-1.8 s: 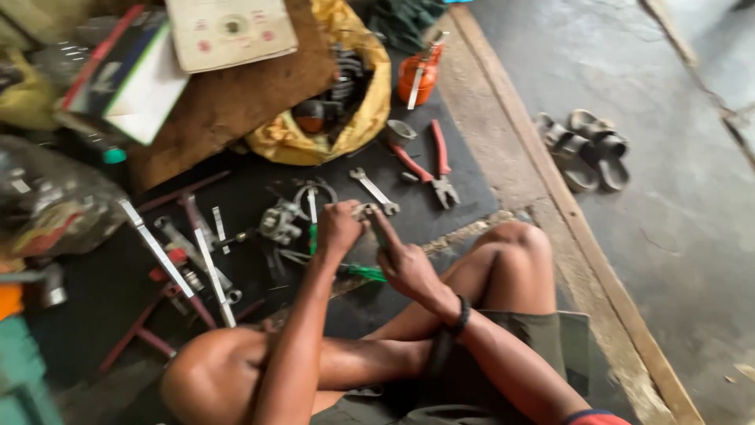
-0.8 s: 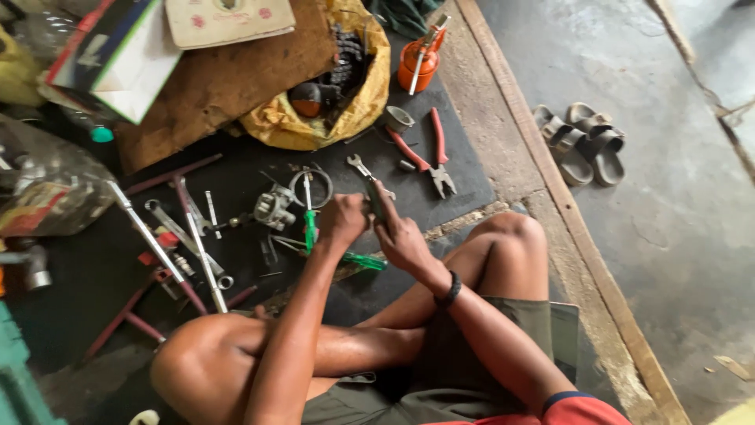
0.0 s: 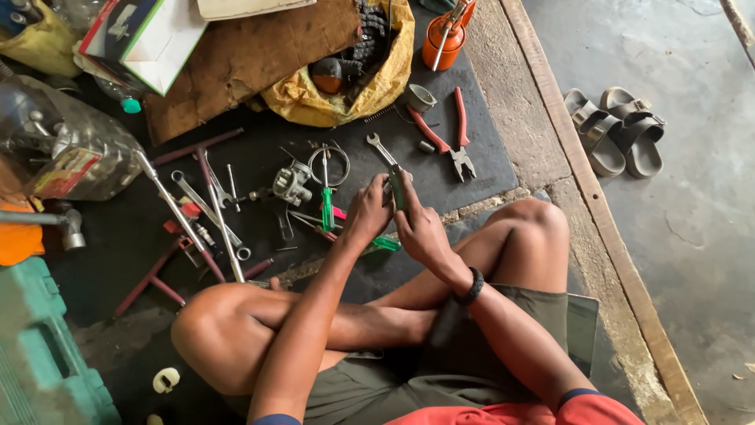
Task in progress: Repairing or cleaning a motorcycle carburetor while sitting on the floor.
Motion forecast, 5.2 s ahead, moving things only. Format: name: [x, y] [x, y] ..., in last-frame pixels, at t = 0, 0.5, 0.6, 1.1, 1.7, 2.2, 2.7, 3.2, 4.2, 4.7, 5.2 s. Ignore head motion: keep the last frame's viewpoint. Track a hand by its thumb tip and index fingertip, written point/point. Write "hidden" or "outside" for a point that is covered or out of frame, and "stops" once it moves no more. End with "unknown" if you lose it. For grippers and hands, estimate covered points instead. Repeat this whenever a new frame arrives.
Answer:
curved brake shoe: [387, 191] [379, 190] [379, 189] [379, 190] [380, 193] [380, 188] [378, 189] [374, 193] [387, 177] [407, 217] [411, 214]
blue hacksaw blade piece: [396, 187] [393, 189] [390, 184] [389, 180] [391, 201] [392, 195] [390, 181] [383, 181] [467, 173] [453, 175] [451, 175]
left hand: [396, 191]/[388, 177] [391, 196]/[388, 187] [391, 198]/[389, 192] [390, 194]/[390, 193] [384, 191]/[385, 190] [386, 194]/[385, 189] [387, 190]/[386, 188] [385, 193]/[382, 192] [400, 185]/[390, 176] [421, 238]/[409, 207] [426, 235]/[415, 203]
right hand: [402, 212]/[408, 167] [392, 212]/[397, 169] [393, 211]/[399, 166] [393, 205]/[400, 163] [390, 218]/[395, 176] [390, 214]/[396, 172] [392, 205]/[395, 165] [385, 200]/[387, 160] [463, 189]/[474, 164] [456, 190]/[460, 168] [453, 193]/[455, 170]

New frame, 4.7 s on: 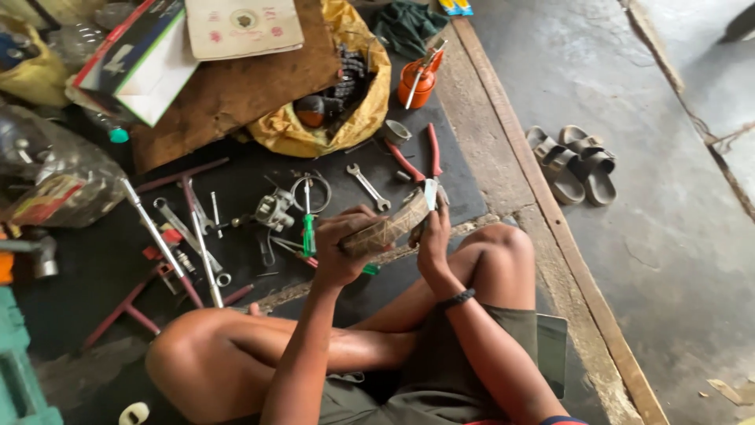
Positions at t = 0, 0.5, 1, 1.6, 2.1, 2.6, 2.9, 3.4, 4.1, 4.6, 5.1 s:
curved brake shoe: [385, 228] [389, 225] [400, 238] [390, 235] [355, 213] [369, 211] [368, 209] [315, 181] [375, 207] [372, 213] [370, 213]
blue hacksaw blade piece: [431, 195] [429, 195] [419, 197] [408, 200] [415, 203] [398, 205] [416, 203] [381, 164] [398, 214] [388, 208] [384, 206]
silver double open-ended wrench: [368, 188] [368, 188] [368, 188] [368, 188] [368, 188] [368, 188] [368, 188] [359, 155] [370, 154] stops
left hand: [398, 247]/[386, 218] [403, 244]/[392, 215] [407, 251]/[406, 222] [394, 245]/[384, 213] [362, 218]/[354, 207] [363, 219]/[359, 204] [361, 215]/[356, 199] [313, 195]/[302, 185] [367, 216]/[372, 195] [380, 217]/[373, 203] [374, 219]/[372, 201]
right hand: [433, 208]/[437, 188] [431, 211]/[433, 191] [420, 215]/[418, 199] [411, 215]/[407, 207] [415, 216]/[420, 199] [405, 219]/[404, 200] [412, 216]/[412, 206] [400, 181]/[405, 172] [402, 230]/[405, 209] [393, 225]/[396, 197] [386, 224]/[395, 193]

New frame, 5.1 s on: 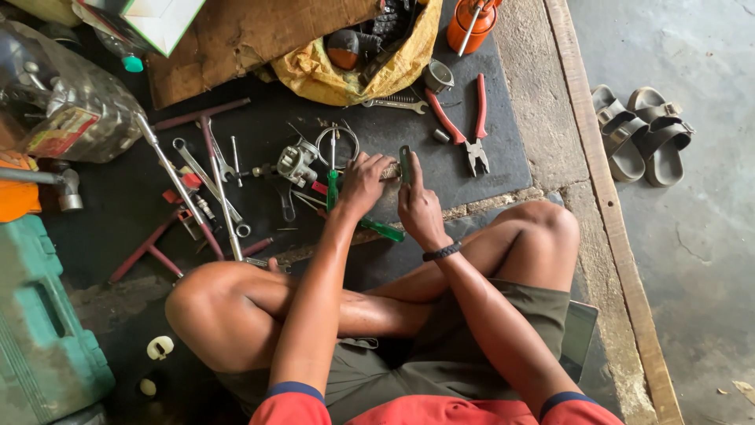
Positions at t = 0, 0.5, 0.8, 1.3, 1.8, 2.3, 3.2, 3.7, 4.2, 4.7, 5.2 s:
blue hacksaw blade piece: [406, 166] [405, 170] [404, 172] [407, 161] [403, 160] [424, 176] [402, 161] [404, 177] [431, 173] [433, 188] [433, 188]
left hand: [393, 178]/[392, 157] [394, 178]/[390, 160] [398, 179]/[389, 164] [401, 180]/[391, 165] [398, 180]/[389, 169] [403, 181]/[390, 169] [399, 183]/[389, 169] [400, 182]/[389, 171] [402, 189]/[387, 176] [405, 190]/[389, 178] [409, 186]/[392, 173]
right hand: [405, 187]/[419, 152] [406, 194]/[419, 157] [405, 197]/[419, 160] [406, 190]/[418, 151] [403, 186]/[415, 149] [425, 191]/[439, 160] [400, 193]/[415, 153] [400, 199]/[418, 162] [421, 187]/[436, 161] [543, 229]/[588, 194] outside

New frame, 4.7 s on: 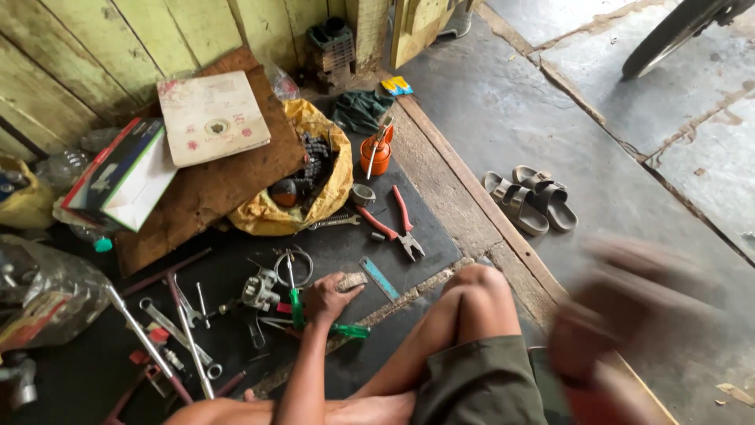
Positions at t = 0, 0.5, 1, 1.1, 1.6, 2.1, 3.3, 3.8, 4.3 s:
curved brake shoe: [350, 282] [352, 276] [347, 285] [350, 271] [347, 274] [347, 274] [337, 272] [338, 272] [327, 251]
blue hacksaw blade piece: [380, 279] [380, 279] [380, 279] [380, 279] [380, 279] [380, 279] [351, 268] [346, 264] [405, 241]
left hand: [361, 285]/[344, 279] [362, 280]/[344, 273] [359, 284]/[343, 277] [358, 280]/[341, 276] [357, 276]/[341, 269] [357, 277]/[341, 271] [351, 273]/[336, 267] [349, 272]/[332, 272] [342, 256]/[325, 249]
right hand: [451, 269]/[467, 234] [638, 253]/[670, 197] [625, 247]/[645, 218] [624, 259]/[641, 229] [660, 264]/[713, 192] [453, 241]/[474, 209] [358, 285]/[356, 254] [355, 287]/[354, 252] [392, 259]/[402, 235]

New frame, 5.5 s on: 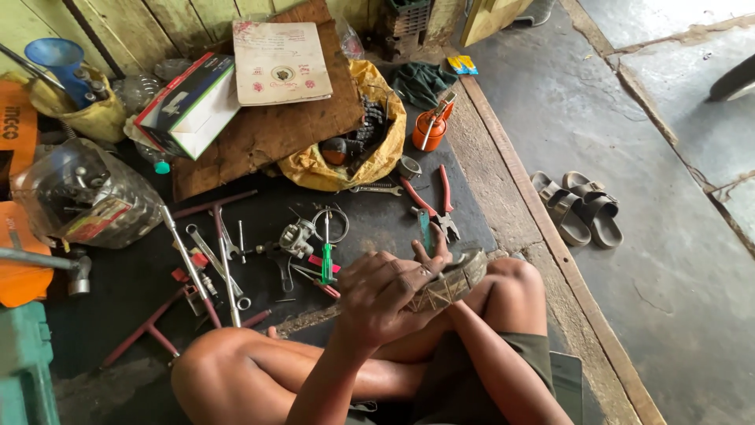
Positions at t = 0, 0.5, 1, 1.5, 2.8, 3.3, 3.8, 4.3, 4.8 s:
blue hacksaw blade piece: [425, 229] [424, 229] [426, 230] [422, 230] [403, 233] [411, 230] stops
left hand: [447, 292]/[436, 259] [451, 298]/[434, 262] [456, 306]/[438, 272] [444, 297]/[430, 260] [442, 285]/[431, 257] stops
right hand: [419, 241]/[430, 223] [413, 243]/[429, 223] [413, 242]/[430, 221] [411, 245]/[429, 226] [429, 236]/[419, 247] [421, 242]/[418, 244] stops

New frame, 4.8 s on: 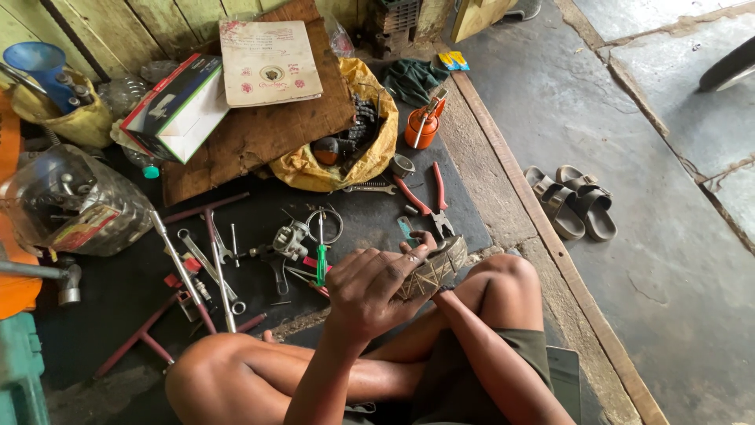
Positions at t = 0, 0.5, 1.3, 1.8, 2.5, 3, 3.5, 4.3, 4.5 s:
curved brake shoe: [431, 270] [416, 238] [374, 247] stops
blue hacksaw blade piece: [405, 228] [399, 232] [388, 239] [386, 238] [388, 236] [384, 228] [384, 229] [386, 233] [389, 240]
left hand: [433, 276]/[424, 246] [424, 247]/[407, 221] [386, 254]/[376, 238] [385, 251]/[378, 238] [376, 244]/[374, 243] [381, 247]/[372, 240] stops
right hand: [409, 237]/[413, 235] [405, 248]/[412, 233] [392, 250]/[397, 229] [388, 256]/[392, 225] [394, 251]/[394, 221] [391, 246]/[392, 217] [389, 245]/[388, 216] [391, 251]/[392, 221] [393, 255]/[395, 226]

